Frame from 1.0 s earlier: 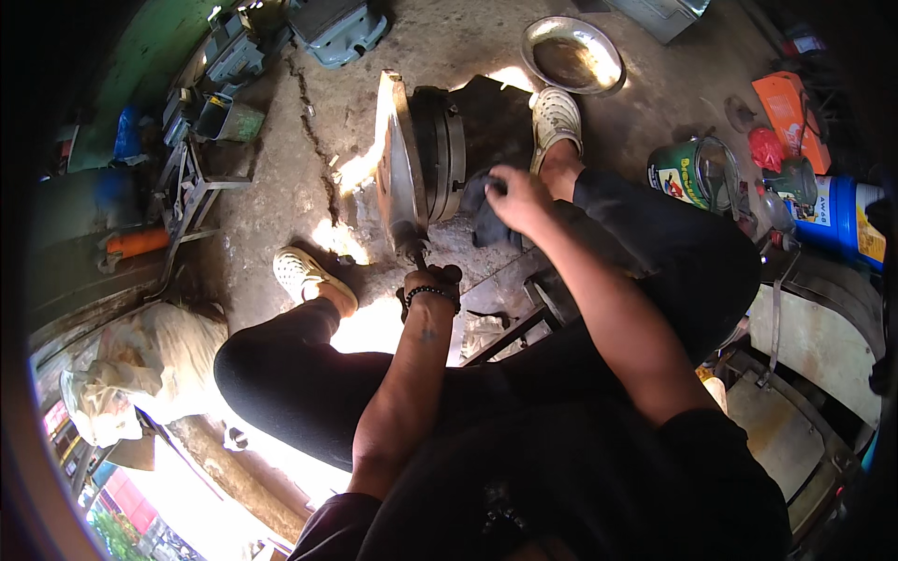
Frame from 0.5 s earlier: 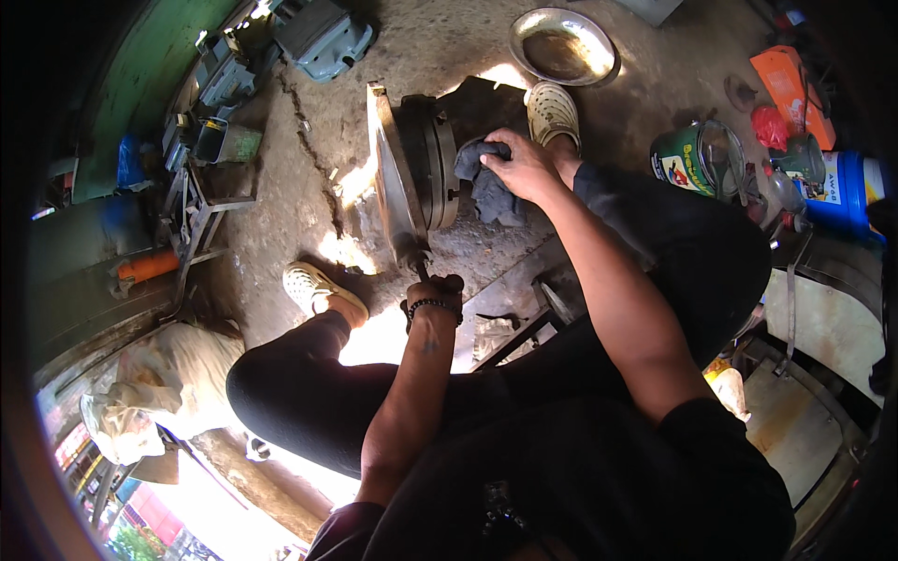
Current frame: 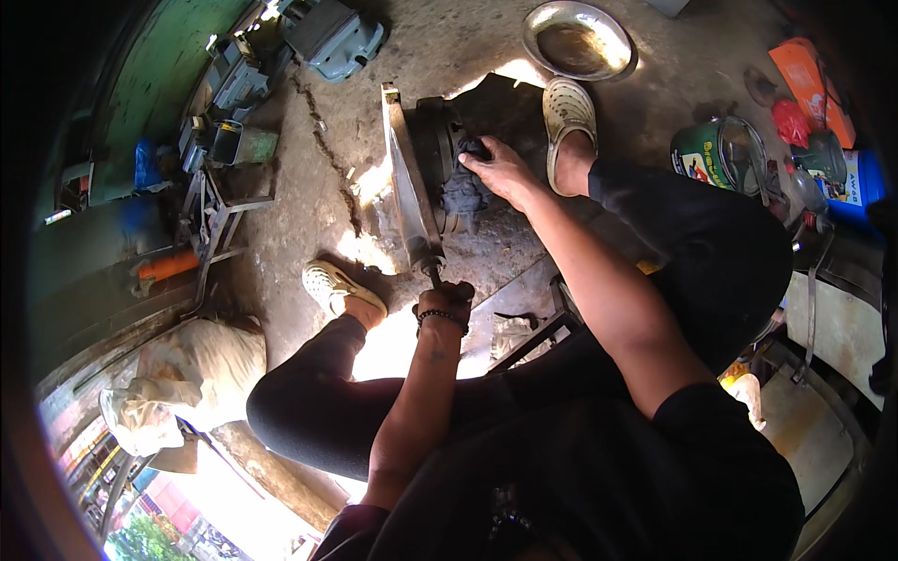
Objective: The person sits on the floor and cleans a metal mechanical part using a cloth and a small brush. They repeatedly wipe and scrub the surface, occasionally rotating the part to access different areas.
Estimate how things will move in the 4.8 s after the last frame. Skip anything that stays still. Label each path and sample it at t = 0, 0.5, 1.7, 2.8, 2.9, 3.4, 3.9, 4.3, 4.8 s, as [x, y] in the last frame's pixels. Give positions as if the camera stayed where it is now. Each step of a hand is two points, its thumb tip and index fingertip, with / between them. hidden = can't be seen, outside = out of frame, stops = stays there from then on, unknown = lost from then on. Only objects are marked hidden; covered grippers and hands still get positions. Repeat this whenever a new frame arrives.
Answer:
dark grey cloth: [464, 185] [465, 185] [451, 138] [476, 154] [476, 160] [450, 136] [476, 182] [482, 194] [473, 195]
heavy metal machine part with crank handle: [424, 171] [426, 171] [429, 177] [428, 178] [430, 177] [421, 188] [434, 200] [429, 202] [426, 197]
left hand: [443, 285]/[438, 284] [443, 284]/[440, 281] [446, 291]/[444, 290] [454, 297]/[455, 296] [455, 304]/[455, 303] [459, 314]/[457, 312] [457, 321]/[463, 322] [381, 241]/[385, 242] [420, 197]/[388, 172]
right hand: [461, 157]/[470, 146] [465, 161]/[476, 143] [459, 149]/[434, 133] [447, 116]/[465, 115] [444, 117]/[454, 124] [436, 129]/[457, 132] [462, 175]/[468, 168] [469, 185]/[475, 171] [463, 190]/[461, 178]

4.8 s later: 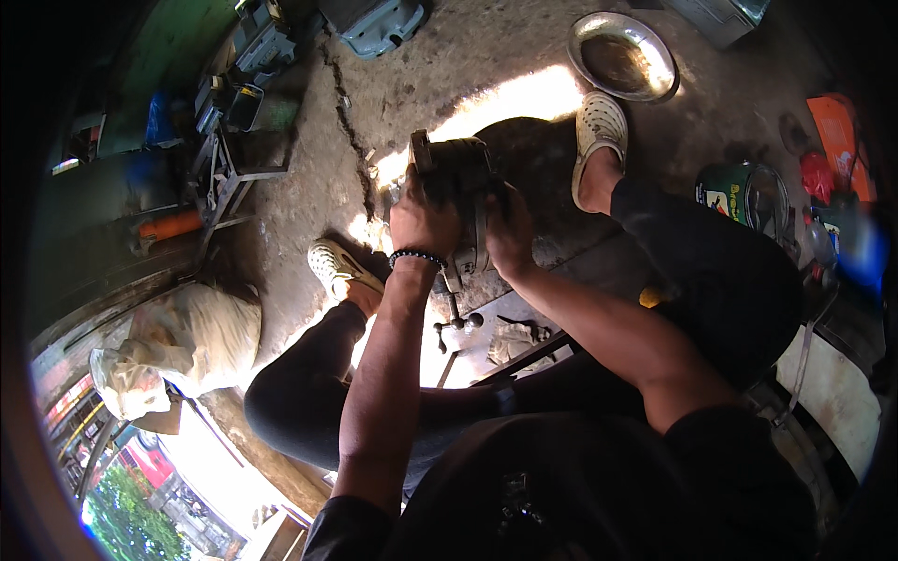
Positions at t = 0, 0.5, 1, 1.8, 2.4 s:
dark grey cloth: [500, 201] [491, 245] [515, 225] [504, 211] [515, 239]
heavy metal machine part with crank handle: [452, 196] [438, 223] [454, 230] [446, 233] [450, 246]
left hand: [446, 196]/[415, 164] [433, 265]/[410, 228] [448, 278]/[411, 238] [443, 276]/[402, 222] [447, 294]/[407, 247]
right hand: [490, 195]/[490, 181] [479, 249]/[487, 224] [505, 233]/[505, 227] [495, 202]/[490, 204] [504, 229]/[504, 230]

